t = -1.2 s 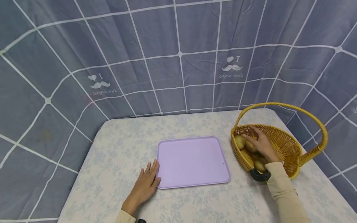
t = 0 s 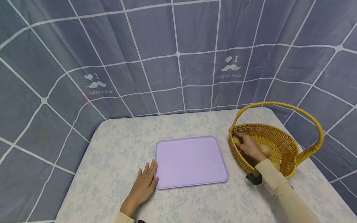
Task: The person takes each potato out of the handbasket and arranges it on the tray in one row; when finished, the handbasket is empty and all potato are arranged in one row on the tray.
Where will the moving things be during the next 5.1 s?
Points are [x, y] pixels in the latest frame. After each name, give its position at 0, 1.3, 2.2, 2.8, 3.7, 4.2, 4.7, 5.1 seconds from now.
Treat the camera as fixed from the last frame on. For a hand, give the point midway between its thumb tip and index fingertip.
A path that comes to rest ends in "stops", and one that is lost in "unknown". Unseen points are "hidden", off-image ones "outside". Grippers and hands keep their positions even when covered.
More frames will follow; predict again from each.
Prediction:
small yellow potato: [237, 142] [241, 131] [168, 155] [164, 162] stops
right hand: [234, 138] [240, 128] [165, 152] [159, 160] [167, 154] [232, 128] [254, 128] [247, 137]

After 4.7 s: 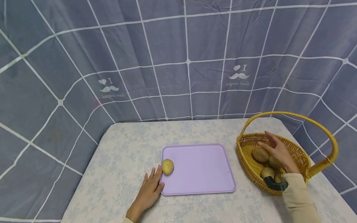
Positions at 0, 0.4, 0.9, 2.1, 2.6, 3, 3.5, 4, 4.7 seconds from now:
large oval brown potato: [260, 155] [260, 155] [259, 155] [258, 150] [259, 141] [247, 138] [212, 141] [187, 150] [178, 164]
right hand: [262, 137] [255, 146] [255, 151] [256, 146] [257, 138] [247, 134] [211, 138] [184, 148] [173, 161]

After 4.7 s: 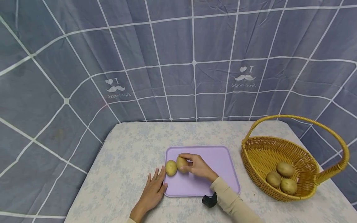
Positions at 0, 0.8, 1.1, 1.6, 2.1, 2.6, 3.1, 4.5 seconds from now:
round tan potato: [286, 169] [286, 169] [286, 169] [286, 169] [286, 169] [286, 169] [286, 169] [282, 162]
right hand: [177, 162] [177, 164] [177, 164] [177, 164] [219, 148] [280, 142] [282, 155] [280, 158]

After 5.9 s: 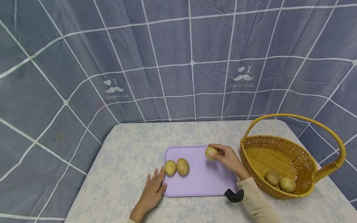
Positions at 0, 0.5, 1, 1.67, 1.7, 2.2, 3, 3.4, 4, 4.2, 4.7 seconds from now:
round tan potato: [211, 153] [198, 163] stops
small dark brown potato: [272, 178] [272, 178] [272, 178] [272, 178] [272, 178] [272, 178] [272, 178] [272, 178] [268, 175] [267, 173] [263, 158]
right hand: [208, 150] [193, 161] [190, 163] [190, 162] [190, 161] [230, 147] [262, 161] [260, 167] [260, 171] [261, 168] [257, 154]

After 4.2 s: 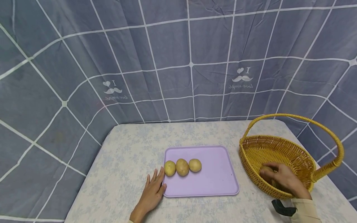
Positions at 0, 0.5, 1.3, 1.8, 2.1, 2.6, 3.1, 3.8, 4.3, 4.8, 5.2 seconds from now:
small dark brown potato: [267, 173] [262, 159] [223, 154] [208, 164] [208, 166] stops
right hand: [260, 168] [256, 154] [218, 151] [202, 161] [201, 163] [200, 165] [209, 160] [276, 156] [273, 168] [273, 174] [275, 179]

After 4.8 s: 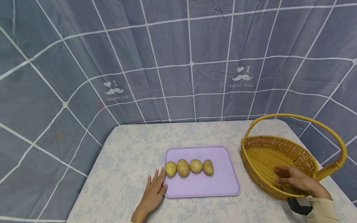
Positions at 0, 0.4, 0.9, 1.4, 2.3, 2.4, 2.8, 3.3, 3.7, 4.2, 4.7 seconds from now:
yellowish potato: [290, 188] [290, 188] [281, 185] [278, 174] [248, 152] [241, 152] [224, 157] [219, 165] stops
right hand: [274, 175] [276, 179] [274, 180] [275, 170] [249, 149] [242, 149] [223, 153] [217, 160] [213, 160] [212, 159] [213, 157]

